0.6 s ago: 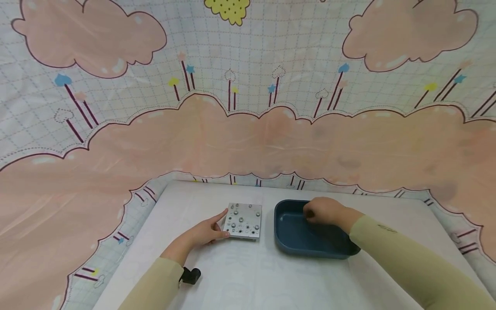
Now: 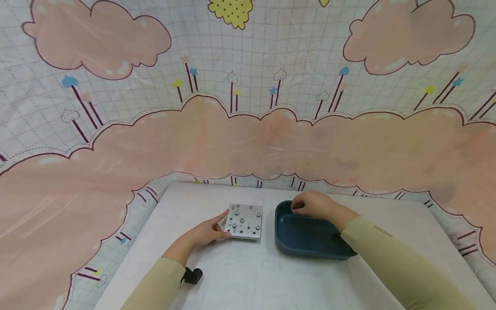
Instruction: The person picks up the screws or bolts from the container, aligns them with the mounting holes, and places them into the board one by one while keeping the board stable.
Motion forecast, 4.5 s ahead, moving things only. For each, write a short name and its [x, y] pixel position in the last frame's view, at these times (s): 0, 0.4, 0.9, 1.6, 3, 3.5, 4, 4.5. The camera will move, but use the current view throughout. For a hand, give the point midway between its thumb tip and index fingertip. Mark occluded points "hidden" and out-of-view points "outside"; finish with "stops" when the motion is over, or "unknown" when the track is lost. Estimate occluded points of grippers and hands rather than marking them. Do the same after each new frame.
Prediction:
small silver screw: [293, 211] [262, 210] [236, 213] [230, 215] [233, 210] [238, 206] stops
right hand: [286, 213] [256, 210] [232, 212] [225, 216] [228, 212] [257, 207] [298, 214] [304, 219]

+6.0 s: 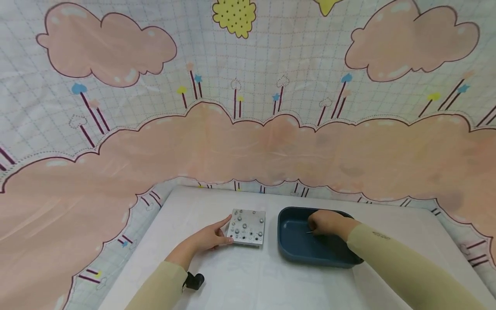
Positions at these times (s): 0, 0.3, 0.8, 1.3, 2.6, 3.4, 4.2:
small silver screw: [311, 232] [309, 232] [306, 230] [301, 224] [278, 216] [251, 229] [248, 233]
right hand: [307, 232] [306, 229] [301, 228] [294, 222] [271, 217] [246, 229] [244, 234]

